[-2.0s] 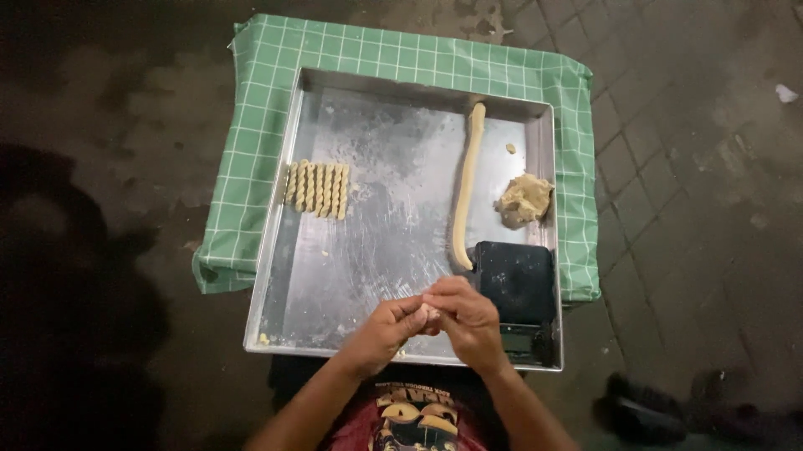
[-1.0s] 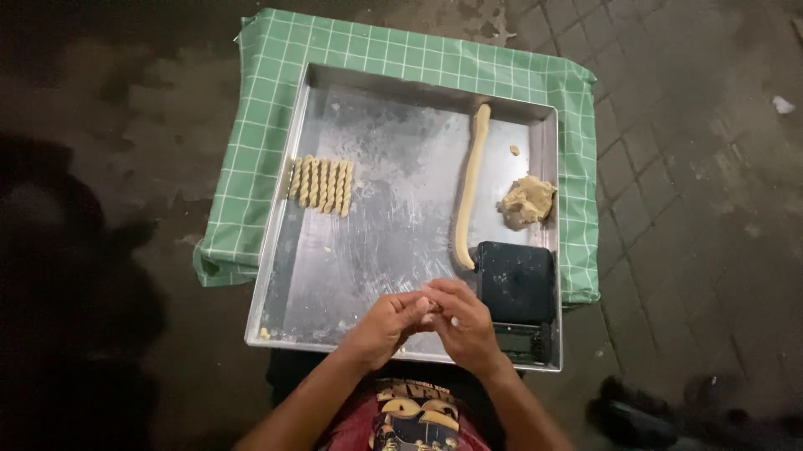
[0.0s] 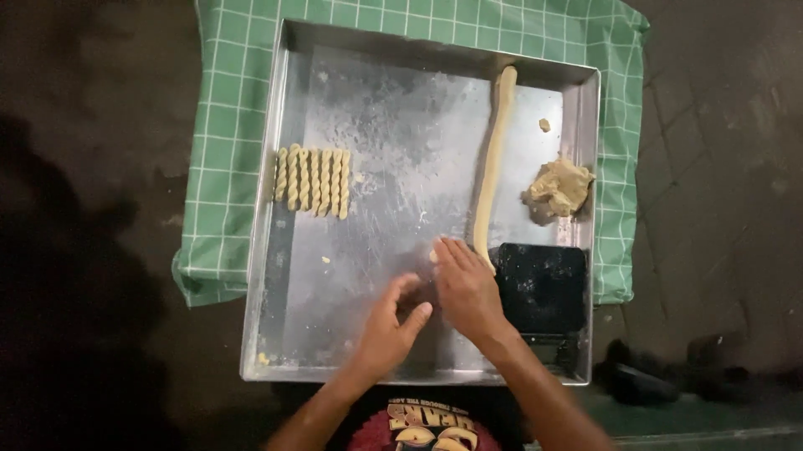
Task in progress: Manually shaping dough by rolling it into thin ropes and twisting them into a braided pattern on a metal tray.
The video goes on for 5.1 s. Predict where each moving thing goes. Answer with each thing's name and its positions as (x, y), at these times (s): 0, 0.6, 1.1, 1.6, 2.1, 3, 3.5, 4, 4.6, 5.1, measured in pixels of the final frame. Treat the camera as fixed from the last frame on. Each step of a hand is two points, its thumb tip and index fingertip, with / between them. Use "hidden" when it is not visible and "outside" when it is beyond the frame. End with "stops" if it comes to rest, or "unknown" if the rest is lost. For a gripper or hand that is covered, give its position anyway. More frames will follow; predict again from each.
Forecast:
small piece of pale dough: (435, 256) hidden hidden hidden hidden hidden (468, 312) (440, 333) (449, 270) (438, 272)
left hand: (429, 307)/(421, 279) (433, 323)/(429, 307) (425, 316)/(426, 310) (409, 295)/(413, 286) (430, 286)/(427, 231) (452, 303)/(441, 209) (444, 317)/(440, 222) (415, 296)/(414, 218) (364, 260)/(359, 215) (354, 304)/(356, 260)
right hand: (438, 270)/(437, 242) (384, 187)/(416, 141) (419, 220)/(445, 177) (422, 228)/(410, 196) (472, 305)/(466, 217) (506, 325)/(465, 235) (507, 287)/(479, 209) (470, 371)/(437, 262) (433, 271)/(428, 239) (419, 288)/(443, 243)

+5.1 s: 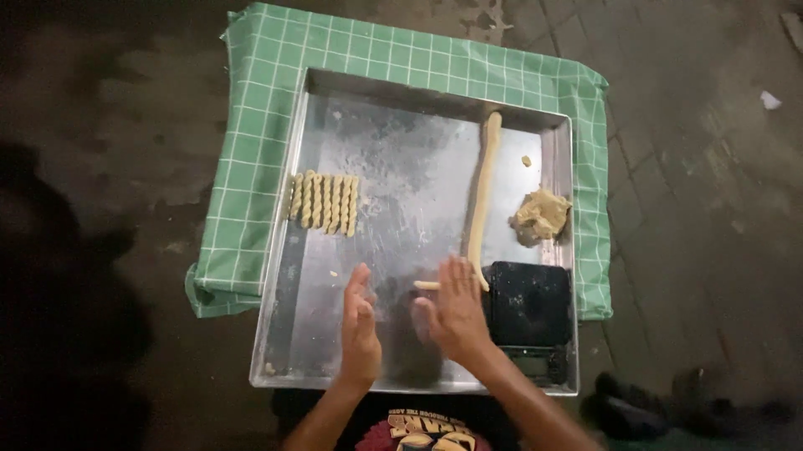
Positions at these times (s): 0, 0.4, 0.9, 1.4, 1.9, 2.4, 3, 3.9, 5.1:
small piece of pale dough: (438, 286) hidden hidden hidden hidden (429, 267) (429, 267) (410, 295) (417, 291)
left hand: (365, 305)/(365, 270) (372, 311)/(376, 277) (381, 318)/(372, 275) (387, 324)/(373, 278) (390, 331)/(378, 285) (391, 331)/(382, 287) (391, 333)/(382, 287) (377, 321)/(370, 279) (408, 283)/(389, 291)
right hand: (420, 300)/(442, 259) (396, 216)/(422, 179) (388, 240)/(410, 200) (383, 283)/(398, 238) (384, 299)/(400, 252) (381, 269)/(404, 224) (380, 271)/(400, 226) (412, 296)/(405, 293) (440, 298)/(434, 284)

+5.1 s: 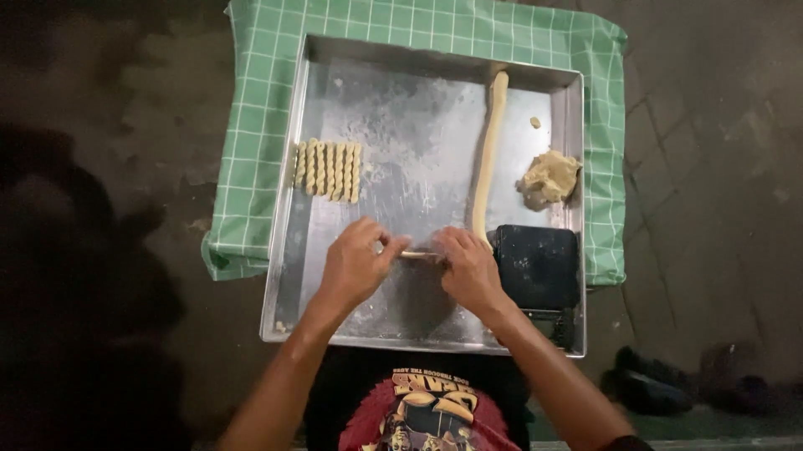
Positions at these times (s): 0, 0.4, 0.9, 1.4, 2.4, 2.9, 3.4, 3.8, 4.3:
small piece of pale dough: (417, 254) (413, 258) (420, 259) (417, 250) (410, 239) (412, 242) (413, 252) stops
left hand: (405, 245)/(387, 253) (408, 264)/(391, 272) (411, 259)/(398, 267) (409, 249)/(393, 254) (413, 296)/(416, 242) (415, 293)/(413, 238) (419, 305)/(423, 257) (412, 308)/(418, 257) (418, 321)/(417, 260)
right hand: (442, 262)/(436, 249) (437, 266)/(447, 239) (672, 304)/(621, 224) (496, 291)/(521, 219) (400, 295)/(421, 237) (407, 299)/(427, 243) (402, 316)/(422, 257) (404, 316)/(426, 257) (413, 320)/(433, 262)

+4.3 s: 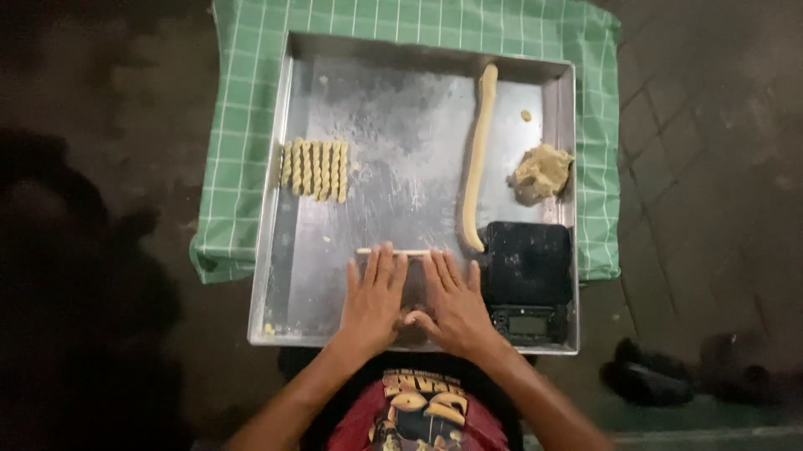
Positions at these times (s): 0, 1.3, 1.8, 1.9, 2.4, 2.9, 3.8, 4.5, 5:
left hand: (407, 323)/(406, 262) (404, 310)/(395, 251) (393, 308)/(393, 248) (392, 312)/(391, 251) (394, 291)/(378, 240) (405, 312)/(405, 251) (408, 309)/(406, 256) (410, 311)/(384, 259) (404, 298)/(379, 244)
right hand: (403, 322)/(422, 262) (399, 308)/(416, 256) (388, 311)/(408, 256) (390, 314)/(409, 259) (396, 291)/(411, 246) (393, 313)/(413, 259) (401, 312)/(420, 261) (402, 317)/(422, 264) (403, 311)/(423, 257)

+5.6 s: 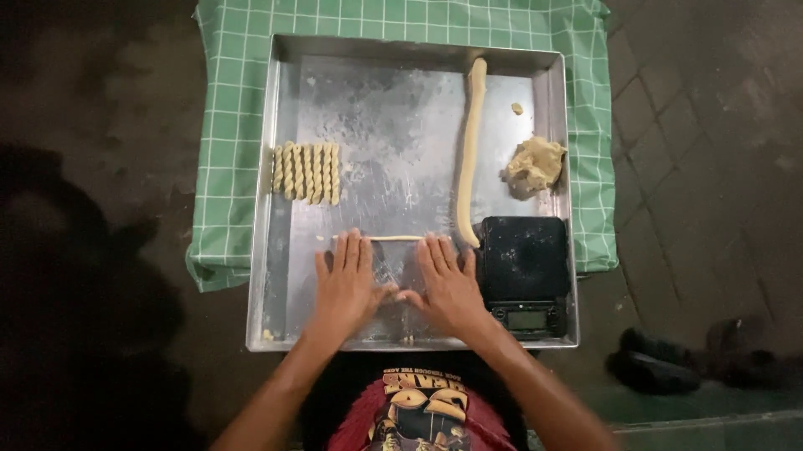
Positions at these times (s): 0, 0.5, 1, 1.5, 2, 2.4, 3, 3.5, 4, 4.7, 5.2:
left hand: (398, 288)/(366, 239) (389, 293)/(392, 231) (395, 292)/(395, 237) (381, 289)/(360, 237) (357, 298)/(348, 249) (373, 284)/(343, 239) (371, 273)/(339, 234) (383, 281)/(352, 236) (407, 279)/(383, 231) (417, 284)/(408, 232) (410, 284)/(412, 235)
right hand: (399, 295)/(419, 246) (384, 288)/(404, 234) (384, 291)/(405, 238) (380, 293)/(402, 241) (350, 311)/(362, 245) (386, 319)/(404, 259) (395, 317)/(411, 263) (400, 312)/(416, 261) (406, 294)/(425, 250) (408, 294)/(432, 249) (406, 283)/(425, 241)

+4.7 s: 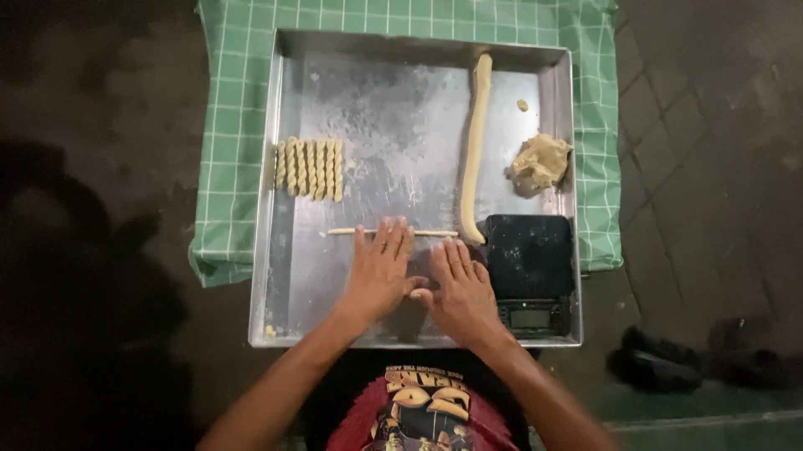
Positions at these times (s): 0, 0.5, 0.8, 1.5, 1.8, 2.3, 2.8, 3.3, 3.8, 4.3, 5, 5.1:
small piece of pale dough: (393, 232) (392, 233) (392, 235) (384, 234) (385, 235) (384, 235) (376, 237) (375, 242) (385, 238) stops
left hand: (420, 283)/(411, 231) (413, 283)/(415, 234) (394, 291)/(385, 237) (361, 289)/(350, 236) (358, 279)/(348, 237) (340, 275)/(335, 232) (358, 274)/(321, 233) (355, 277)/(320, 236) stops
right hand: (412, 294)/(436, 248) (409, 282)/(428, 240) (404, 287)/(424, 243) (359, 294)/(373, 238) (333, 297)/(342, 235) (339, 303)/(343, 241) (422, 324)/(429, 286) (430, 327)/(429, 306) (428, 301)/(437, 271) (417, 285)/(433, 241) stops

